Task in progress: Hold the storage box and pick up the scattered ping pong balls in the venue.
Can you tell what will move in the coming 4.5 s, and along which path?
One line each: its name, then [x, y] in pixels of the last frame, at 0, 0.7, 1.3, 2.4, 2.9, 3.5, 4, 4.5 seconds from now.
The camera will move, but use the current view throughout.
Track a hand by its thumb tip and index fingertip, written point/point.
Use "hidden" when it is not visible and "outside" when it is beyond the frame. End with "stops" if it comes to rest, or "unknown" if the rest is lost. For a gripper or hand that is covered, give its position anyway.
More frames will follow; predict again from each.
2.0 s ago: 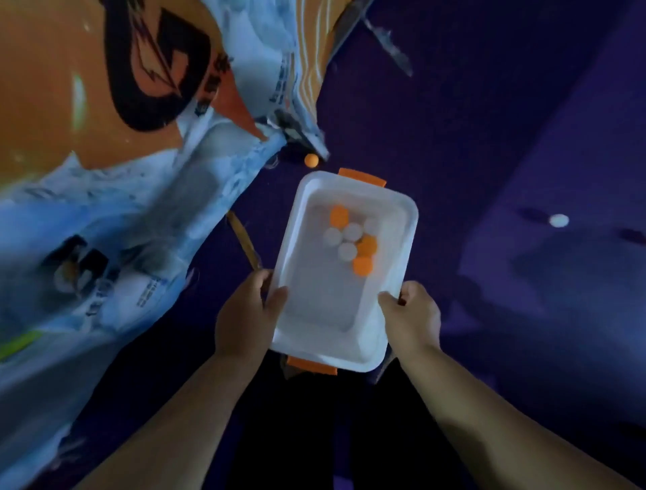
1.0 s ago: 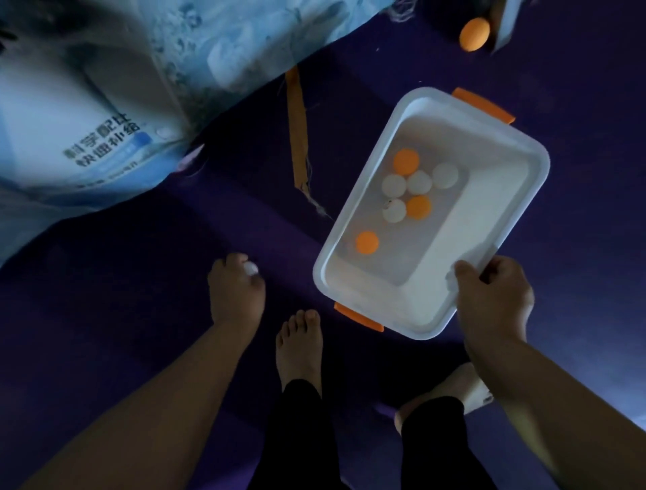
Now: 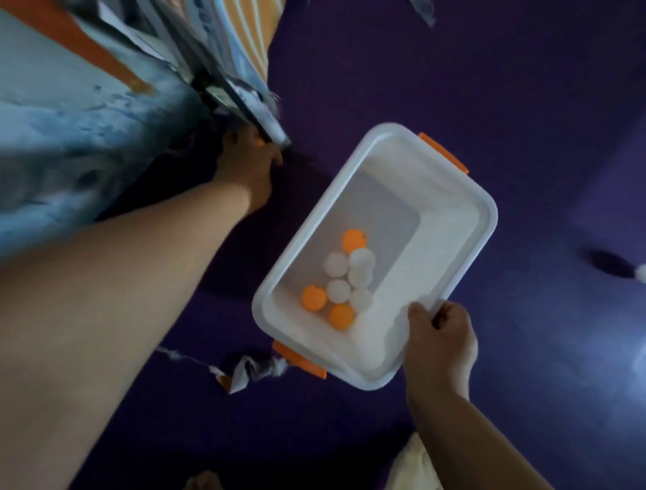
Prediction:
white plastic storage box with orange latches: [373, 257] [418, 268] outside outside outside outside outside outside
orange ping pong ball: [258, 139] [313, 160] outside hidden hidden hidden hidden hidden
white ping pong ball: [641, 273] [641, 273] [641, 273] [641, 273] [640, 274] outside hidden hidden
left hand: [259, 170]/[275, 155] [297, 221]/[334, 179] outside outside outside outside outside outside
right hand: [420, 299]/[423, 304] [472, 318]/[480, 323] outside outside outside outside outside outside

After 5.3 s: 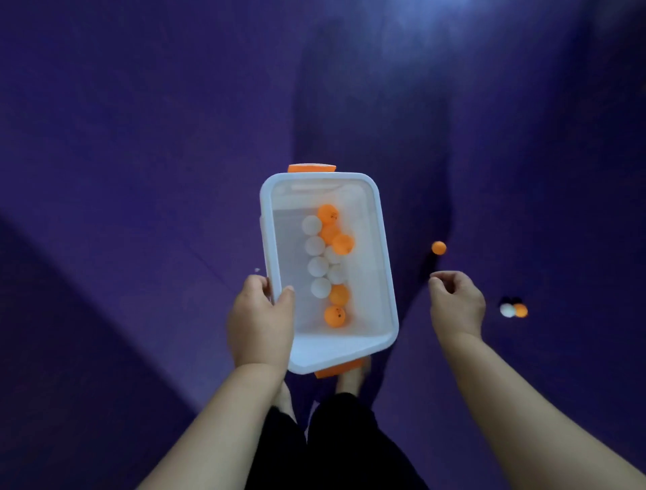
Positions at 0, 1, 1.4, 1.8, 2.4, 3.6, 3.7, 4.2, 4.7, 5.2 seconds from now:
white plastic storage box with orange latches: [329, 271] [403, 269] [441, 271] [515, 288] [505, 280] [575, 258] [615, 250] outside outside outside
orange ping pong ball: [343, 243] [415, 257] [453, 258] [528, 273] [521, 275] [593, 251] [633, 242] outside outside outside
orange ping pong ball: [438, 248] [435, 249] [486, 269] [504, 316] [496, 299] [559, 281] [590, 274] outside outside outside
orange ping pong ball: [521, 310] [521, 310] [521, 310] [521, 310] [516, 313] [590, 276] [619, 255] outside outside outside
white ping pong ball: [507, 310] [507, 310] [507, 310] [507, 310] [507, 310] [580, 269] [587, 245] outside outside outside
left hand: [285, 282]/[274, 288] [383, 282]/[377, 285] [420, 280]/[414, 282] [492, 286]/[487, 286] [486, 280]/[482, 279] [549, 253]/[543, 253] [584, 241]/[576, 242] outside outside outside
right hand: [437, 279]/[430, 276] [433, 254]/[440, 245] [478, 272]/[487, 264] [564, 323]/[563, 320] [517, 319]/[516, 305] [606, 278]/[602, 276] [643, 281]/outside outside outside outside

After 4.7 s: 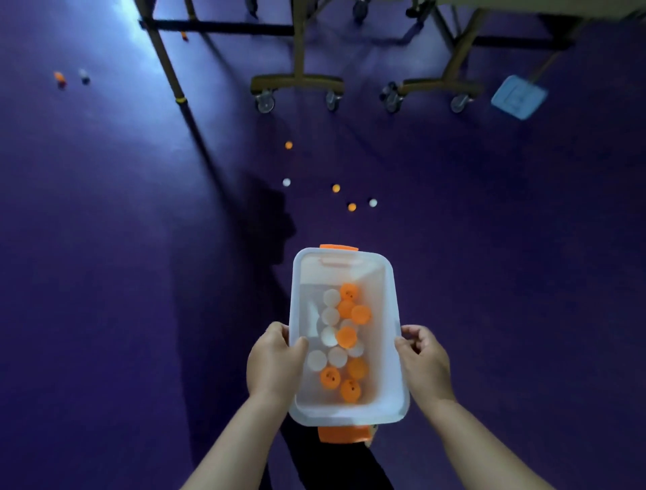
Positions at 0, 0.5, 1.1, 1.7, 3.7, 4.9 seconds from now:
white plastic storage box with orange latches: [346, 336] [457, 231] [429, 123] [392, 101] [320, 205] [302, 201]
orange ping pong ball: [360, 314] [475, 218] [438, 115] [390, 88] [318, 199] [298, 194]
orange ping pong ball: [330, 378] [457, 269] [431, 149] [402, 111] [331, 208] hidden
orange ping pong ball: [346, 337] [460, 241] [430, 131] [391, 100] [322, 204] [304, 198]
white ping pong ball: [317, 361] [440, 255] [416, 146] [387, 112] hidden hidden
white ping pong ball: [372, 203] hidden hidden hidden hidden [333, 225]
orange ping pong ball: [351, 207] hidden hidden hidden [344, 193] [312, 208]
orange ping pong ball: [336, 188] [336, 188] [336, 188] [336, 188] [336, 188] [321, 176]
left hand: [299, 336]/[298, 343] [416, 233]/[412, 239] [399, 124]/[396, 128] [375, 108]/[374, 112] [321, 213]/[319, 217] [307, 210]/[305, 213]
right hand: [396, 337]/[397, 331] [506, 233]/[507, 230] [469, 128]/[466, 121] [418, 95]/[413, 93] [340, 193]/[345, 193] [319, 178]/[320, 173]

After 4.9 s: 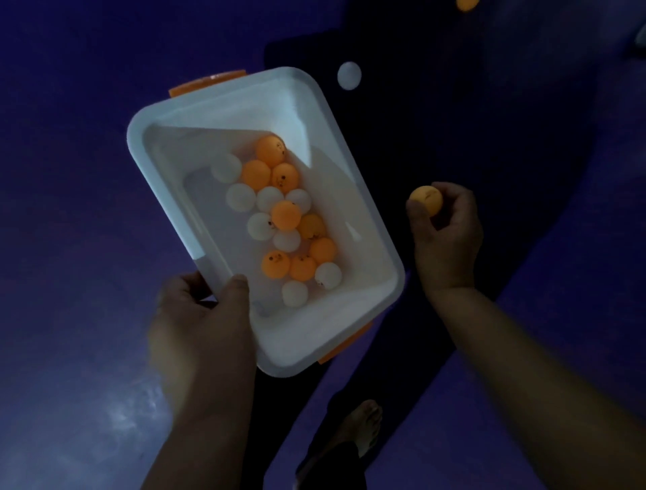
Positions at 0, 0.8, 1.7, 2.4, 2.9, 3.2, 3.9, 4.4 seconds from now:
white plastic storage box with orange latches: [265, 219] [218, 112] outside [289, 8] hidden hidden hidden hidden
orange ping pong ball: [286, 178] [209, 53] outside outside hidden hidden hidden hidden
orange ping pong ball: [286, 215] [225, 98] outside [290, 4] hidden hidden hidden hidden
orange ping pong ball: [276, 265] [225, 150] [334, 60] [286, 65] hidden hidden hidden hidden
orange ping pong ball: [425, 201] [280, 137] [391, 34] [351, 44] hidden hidden hidden hidden
white ping pong ball: [349, 76] [348, 74] [364, 39] [335, 35] outside hidden hidden hidden
orange ping pong ball: [467, 3] [467, 3] [461, 1] [413, 2] outside hidden hidden hidden
left hand: [233, 268]/[219, 269] [196, 157]/[179, 167] [313, 46]/[299, 49] [262, 63]/[247, 69] unknown
right hand: [412, 200]/[432, 187] [341, 74]/[350, 47] outside outside unknown

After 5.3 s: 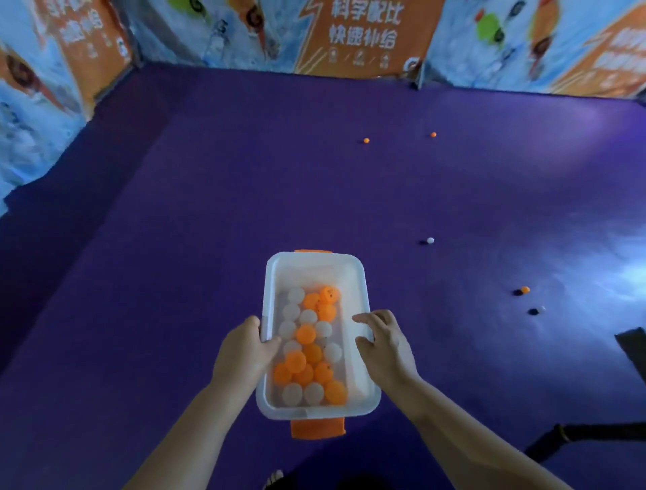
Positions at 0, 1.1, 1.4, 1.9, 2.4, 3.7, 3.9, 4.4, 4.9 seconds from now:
white plastic storage box with orange latches: [317, 335] [405, 143] [408, 120] [428, 113] [425, 132] [401, 165] [396, 145] [380, 116] [367, 112]
orange ping pong ball: [306, 334] [399, 142] [402, 118] [421, 111] [420, 128] [396, 162] [392, 143] [374, 113] [362, 110]
orange ping pong ball: [295, 362] [397, 149] [399, 123] [420, 114] [419, 130] [396, 164] [392, 144] [376, 115] [364, 112]
white ping pong ball: [430, 240] [430, 240] [430, 240] [430, 240] [430, 240] [414, 175] [397, 148] [378, 112] [362, 108]
left hand: [276, 333]/[264, 341] [383, 138]/[377, 132] [387, 113]/[382, 107] [414, 103]/[411, 99] [411, 128]/[411, 124] [392, 163]/[390, 162] [387, 144]/[385, 143] [370, 115]/[369, 113] [360, 111]/[358, 112]
right hand: [361, 335]/[355, 313] [428, 148]/[425, 143] [427, 128]/[427, 125] [443, 125]/[447, 121] [447, 159]/[449, 162] [412, 168]/[415, 170] [407, 150]/[411, 151] [396, 120]/[397, 120] [387, 113]/[386, 114]

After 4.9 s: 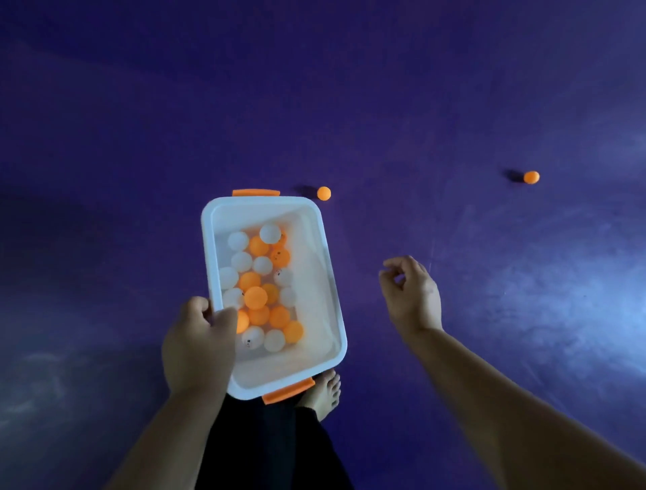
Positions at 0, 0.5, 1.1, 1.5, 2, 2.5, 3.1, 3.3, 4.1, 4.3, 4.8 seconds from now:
white plastic storage box with orange latches: [274, 295] [245, 216] [243, 160] [323, 96] [453, 108] [491, 131] [561, 107] [643, 69] outside hidden hidden
orange ping pong ball: [249, 282] [230, 207] [226, 152] [303, 82] [436, 97] [479, 122] [547, 94] [626, 52] hidden hidden hidden
orange ping pong ball: [255, 297] [236, 218] [231, 162] [307, 94] [440, 107] [481, 130] [549, 104] [626, 64] outside hidden hidden
white ping pong ball: [270, 233] [239, 174] [238, 125] [322, 56] [452, 77] [491, 108] [562, 82] outside outside hidden hidden
orange ping pong ball: [323, 193] [323, 193] [336, 180] [348, 108] [455, 104] [492, 131] [557, 111] [633, 78] outside outside hidden
orange ping pong ball: [531, 177] [531, 177] [531, 177] [531, 177] [531, 177] [528, 183] [590, 147] [612, 105] outside outside hidden
left hand: [225, 307]/[217, 308] [215, 225]/[211, 232] [213, 168]/[208, 171] [286, 105]/[278, 104] [422, 107]/[418, 102] [468, 129]/[463, 130] [535, 100]/[530, 97] [609, 60]/[605, 52] outside unknown
right hand: [387, 271]/[386, 265] [321, 203]/[322, 186] [332, 177]/[326, 165] [356, 82]/[362, 81] [512, 138]/[507, 147] [531, 167]/[536, 165] [608, 117]/[615, 115] outside outside unknown

